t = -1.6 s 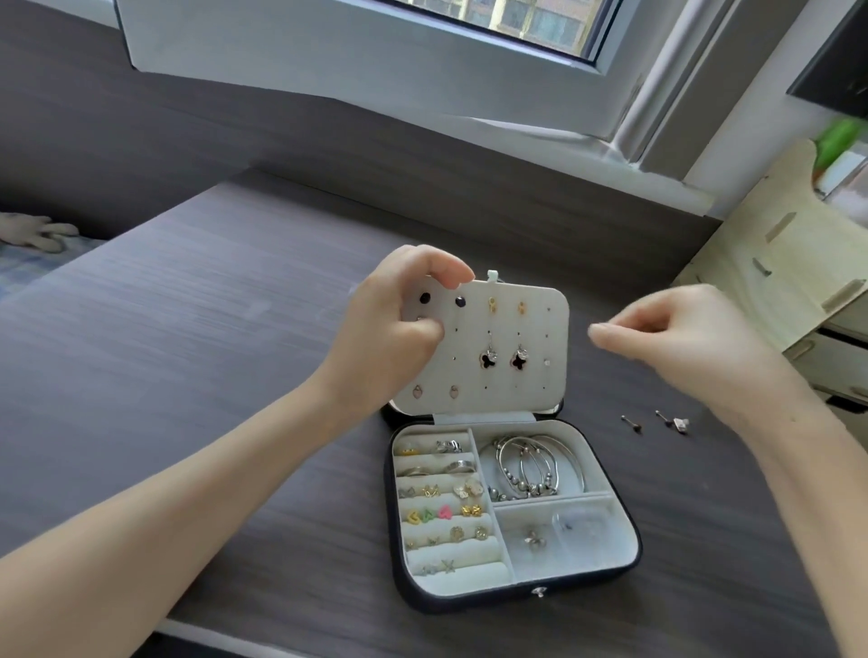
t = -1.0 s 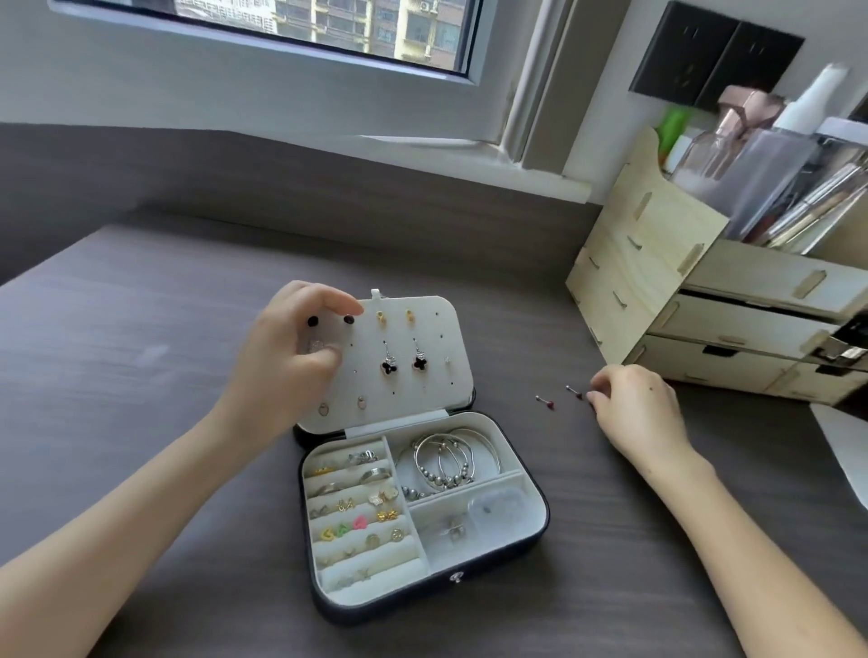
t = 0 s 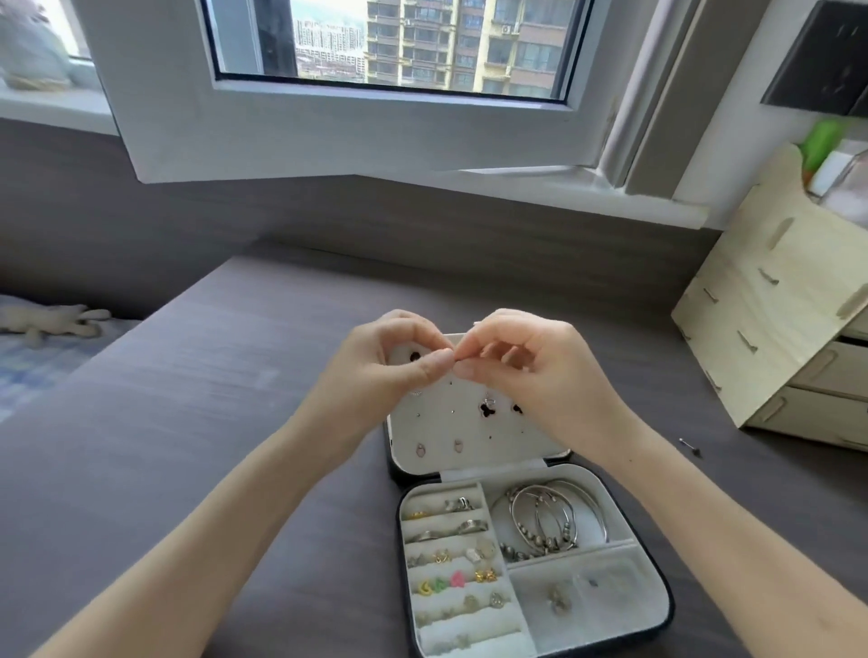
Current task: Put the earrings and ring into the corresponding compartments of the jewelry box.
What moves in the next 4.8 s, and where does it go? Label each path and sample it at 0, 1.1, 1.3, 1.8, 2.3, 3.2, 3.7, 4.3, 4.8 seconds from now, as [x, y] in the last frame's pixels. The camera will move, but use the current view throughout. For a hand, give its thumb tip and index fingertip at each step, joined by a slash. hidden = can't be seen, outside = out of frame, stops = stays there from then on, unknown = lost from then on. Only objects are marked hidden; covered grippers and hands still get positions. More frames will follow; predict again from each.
black jewelry box with white earring flap: [515, 509] [515, 509] [515, 509] [515, 507] [512, 525] [511, 530] [512, 531] [513, 533] [522, 536]
white rectangular earring: [454, 360] [459, 398] [449, 400] [458, 394] hidden hidden hidden hidden hidden
left hand: [464, 360]/[460, 365] [440, 329]/[433, 337] [412, 321]/[417, 326] [424, 334]/[432, 347] [492, 460]/[502, 462] [486, 479]/[501, 483] [485, 492]/[486, 476] [492, 481]/[493, 483] [516, 411]/[494, 430]
right hand: [450, 365]/[451, 361] [464, 392]/[465, 393] [455, 388]/[459, 391] [461, 385]/[480, 319] [493, 458]/[534, 459] [499, 453]/[537, 459] [503, 452]/[541, 462] [506, 452]/[541, 467] [487, 443]/[538, 425]

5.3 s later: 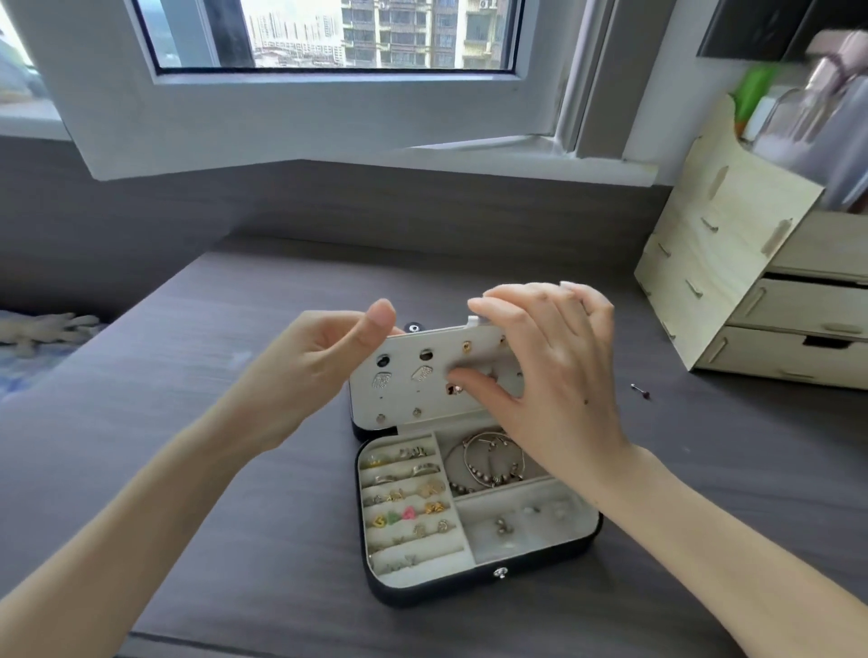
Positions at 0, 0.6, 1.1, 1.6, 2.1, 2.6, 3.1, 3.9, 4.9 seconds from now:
black jewelry box with white earring flap: [461, 468] [460, 454] stops
red stud earring: [600, 400] [599, 398] [455, 324] [449, 308] [443, 306] [442, 304] [442, 308] [531, 317] [529, 311]
left hand: [396, 303]/[432, 358] [394, 292]/[404, 294] [454, 311]/[454, 310] [458, 276]/[440, 308] [449, 276]/[434, 320] [458, 271]/[442, 306] [451, 284]/[440, 307] [465, 291]/[469, 295] [505, 299]/[511, 305]
right hand: [445, 356]/[475, 303] [612, 416]/[612, 416] [456, 321]/[447, 341] [455, 318]/[443, 323] [456, 314]/[444, 320] [456, 313]/[444, 320] [456, 311]/[444, 318] [536, 316]/[529, 333] [530, 317]/[531, 335]

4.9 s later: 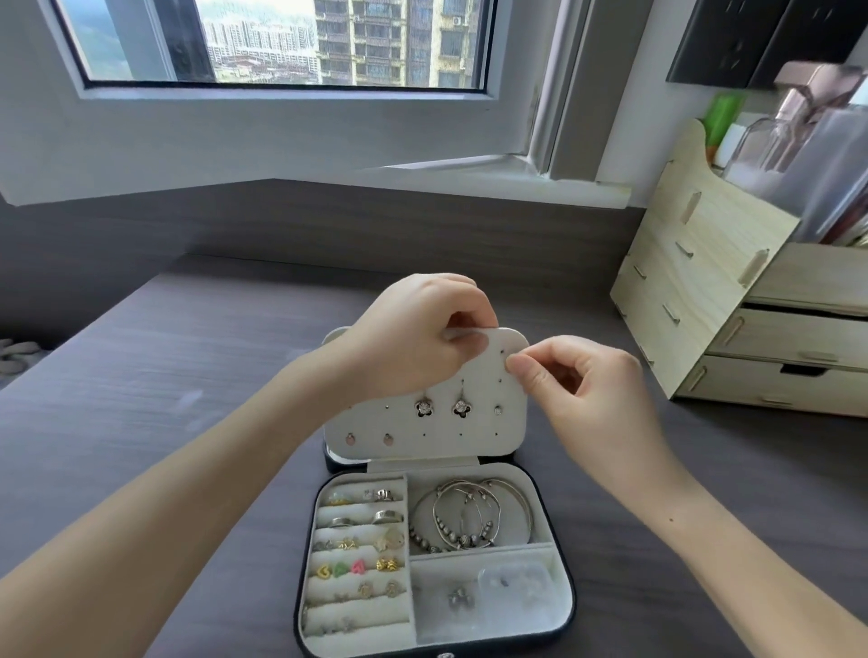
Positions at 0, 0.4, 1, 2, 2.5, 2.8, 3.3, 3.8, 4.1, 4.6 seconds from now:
red stud earring: [506, 354] [510, 372] hidden hidden hidden hidden hidden hidden hidden hidden
tiny metal ball earring back: hidden hidden hidden hidden hidden [587, 435] [607, 407] [609, 406] [610, 403] [620, 405]
left hand: [479, 335]/[486, 341] [533, 392]/[509, 360] [528, 377]/[500, 359] [510, 354]/[491, 341] [513, 356]/[493, 342] [519, 368]/[496, 349] [525, 368]/[499, 351] [524, 363]/[496, 348] stops
right hand: [507, 355]/[508, 375] [503, 368]/[559, 398] [547, 358]/[549, 398] [511, 507]/[486, 513] [503, 473]/[504, 491] [572, 444]/[585, 461] [599, 402]/[603, 426] [612, 393]/[599, 422] [615, 400]/[601, 419] [628, 409]/[610, 416]

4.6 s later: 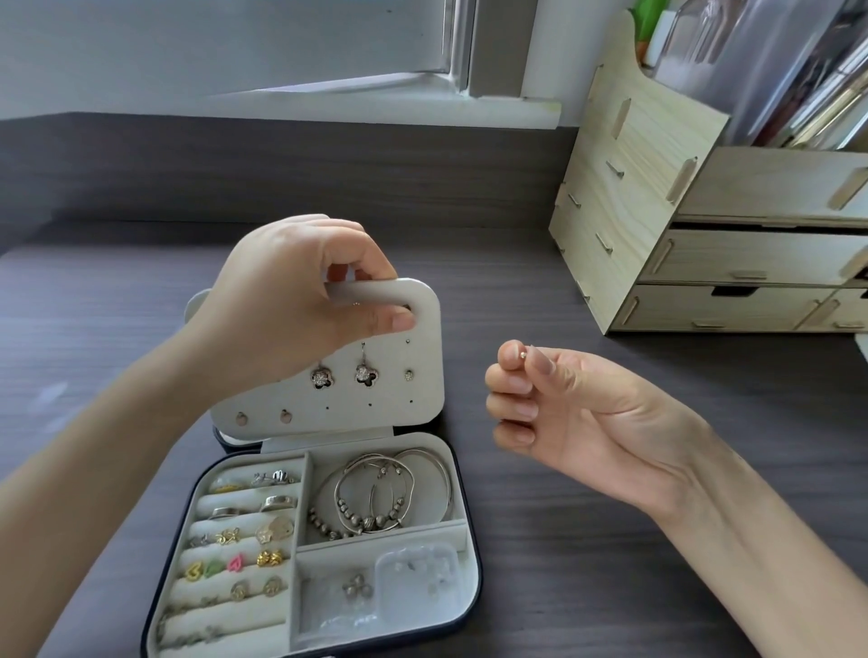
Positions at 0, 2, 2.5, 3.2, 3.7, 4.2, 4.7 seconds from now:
black jewelry box with white earring flap: [320, 472] hidden hidden [306, 500] stops
tiny metal ball earring back: [523, 354] [405, 362] [409, 377] [408, 374] hidden hidden hidden
right hand: [528, 359]/[516, 367] [406, 373]/[411, 385] [418, 389]/[414, 394] [415, 390]/[410, 395] [409, 396]/[413, 397] [398, 380]/[410, 383] [384, 380]/[414, 386]

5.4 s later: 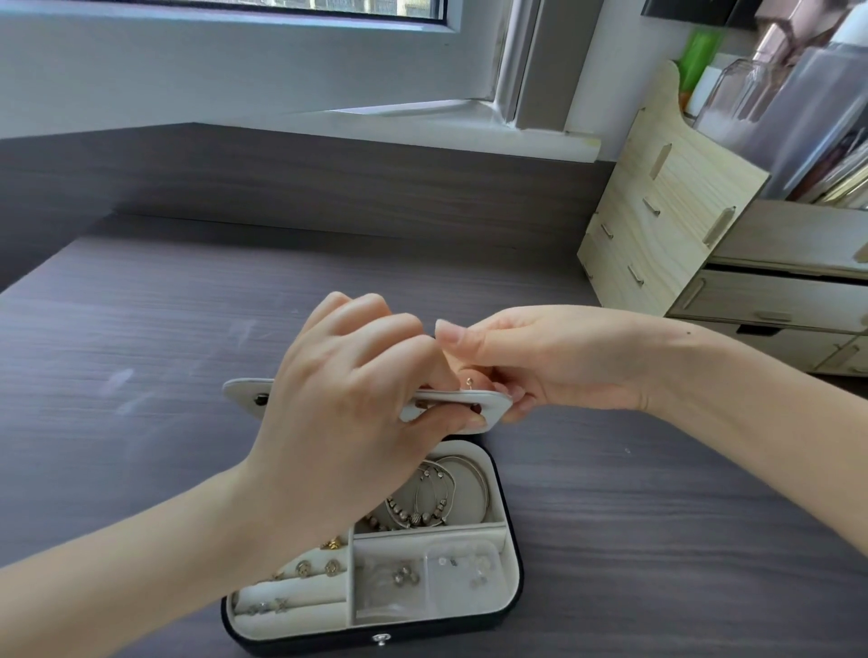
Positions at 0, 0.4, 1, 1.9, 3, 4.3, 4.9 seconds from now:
red stud earring: [475, 408] [475, 407] [475, 404] [474, 398] [473, 392] [473, 385] [474, 381]
left hand: [488, 390]/[425, 386] [486, 392]/[427, 384] [478, 397]/[426, 385] [481, 385]/[426, 379] [480, 384]/[426, 371] [485, 379]/[431, 367] [486, 375]/[431, 365]
right hand: [425, 332]/[477, 400] [458, 380]/[477, 388] [453, 370]/[501, 398] [453, 351]/[480, 394] [442, 335]/[488, 381] [442, 344]/[457, 388] [457, 334]/[466, 373]

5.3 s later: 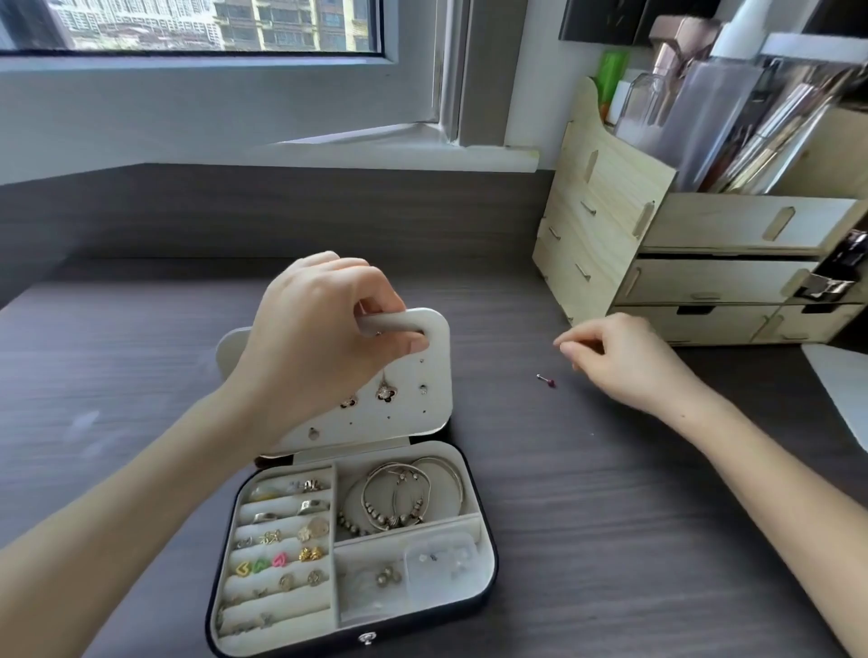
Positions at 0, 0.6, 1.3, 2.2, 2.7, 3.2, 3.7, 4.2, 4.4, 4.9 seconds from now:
red stud earring: [426, 354] [419, 327] stops
red stud earring: [547, 380] [449, 331] [429, 330] [425, 334] [424, 342] [423, 340] [425, 339] [430, 336] [437, 337] [421, 366]
left hand: [431, 338]/[396, 324] [417, 326]/[426, 302] [435, 332]/[427, 321] [433, 307]/[411, 320] [427, 330]/[414, 344] [423, 314]/[407, 333] [429, 319]/[418, 318] [426, 308]/[413, 329] [421, 296]/[414, 324] [401, 285]/[396, 318]
right hand: [561, 340]/[549, 343] [454, 312]/[451, 342] [432, 304]/[424, 333] [418, 337]/[424, 357] [425, 336]/[419, 356] [421, 339]/[421, 358] [422, 344]/[418, 359] [423, 339]/[432, 341] [428, 342]/[442, 346] [413, 369]/[436, 376]

